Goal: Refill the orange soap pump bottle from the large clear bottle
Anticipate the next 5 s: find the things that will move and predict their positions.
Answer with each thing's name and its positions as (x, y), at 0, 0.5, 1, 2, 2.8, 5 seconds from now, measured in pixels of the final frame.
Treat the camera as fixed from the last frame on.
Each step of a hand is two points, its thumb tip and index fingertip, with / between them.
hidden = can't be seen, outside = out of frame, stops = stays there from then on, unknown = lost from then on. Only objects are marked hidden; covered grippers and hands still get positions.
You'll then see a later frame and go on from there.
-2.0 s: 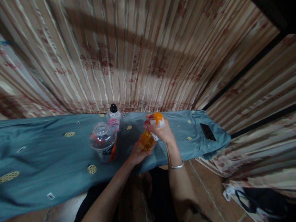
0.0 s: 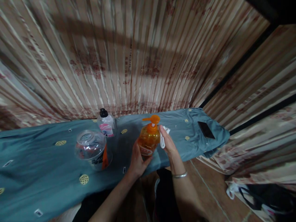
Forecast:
orange soap pump bottle: (149, 136) (145, 140) (145, 138) (128, 136) (130, 131) hidden
white tissue: (163, 136) (159, 139) (154, 142) (146, 150) (146, 151) (144, 154)
left hand: (151, 154)/(139, 139) (152, 155)/(141, 139) (152, 151)/(141, 139) (140, 148)/(126, 141) (138, 142)/(124, 134) (143, 154)/(140, 143)

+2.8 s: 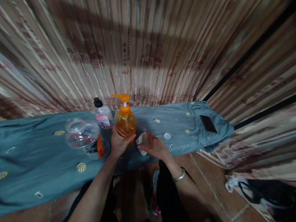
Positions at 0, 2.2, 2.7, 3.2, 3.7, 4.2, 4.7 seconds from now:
orange soap pump bottle: (125, 121) hidden (165, 107) stops
white tissue: (142, 142) (140, 147) (139, 145) (134, 147) (129, 149) (125, 151) (129, 146)
clear bottle with pink label: (104, 117) (104, 117) (104, 117) (104, 117) (104, 117) (105, 115) (130, 126)
black bottle cap: (98, 102) (98, 102) (98, 102) (98, 102) (98, 102) (99, 104) (140, 109)
left hand: (135, 134)/(121, 125) (140, 146)/(138, 135) (144, 151)/(142, 145) (129, 139)/(126, 133) (129, 148)/(126, 141) (130, 145)/(127, 137) (136, 143)/(116, 126)

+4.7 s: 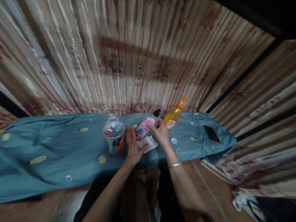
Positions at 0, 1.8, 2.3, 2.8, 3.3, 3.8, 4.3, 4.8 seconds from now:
clear bottle with pink label: (146, 127) (157, 147) (158, 148) (159, 149) (158, 149) (158, 149) (156, 147) (156, 147)
black bottle cap: (157, 113) (164, 126) (165, 127) stops
left hand: (148, 143)/(132, 126) (159, 160)/(153, 145) (159, 161)/(154, 145) (160, 162)/(154, 145) (160, 163)/(153, 145) (159, 163)/(153, 145) (157, 160)/(151, 143) (157, 160)/(150, 143)
right hand: (146, 123)/(151, 120) (163, 127)/(159, 128) (166, 129)/(163, 131) (166, 129)/(163, 127) (165, 131)/(162, 125) (162, 130)/(162, 126) (164, 131)/(164, 123) (164, 133)/(163, 123)

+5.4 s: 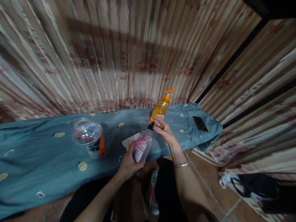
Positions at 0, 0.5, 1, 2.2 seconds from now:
clear bottle with pink label: (142, 147) (142, 147) (140, 144) (142, 129)
black bottle cap: (151, 126) (160, 120) (157, 131) (158, 135)
left hand: (143, 160)/(138, 142) (142, 161)/(137, 142) (141, 160)/(135, 141) (133, 153)/(130, 144)
right hand: (150, 129)/(151, 119) (156, 124)/(158, 117) (153, 134)/(154, 128) (137, 134)/(139, 130)

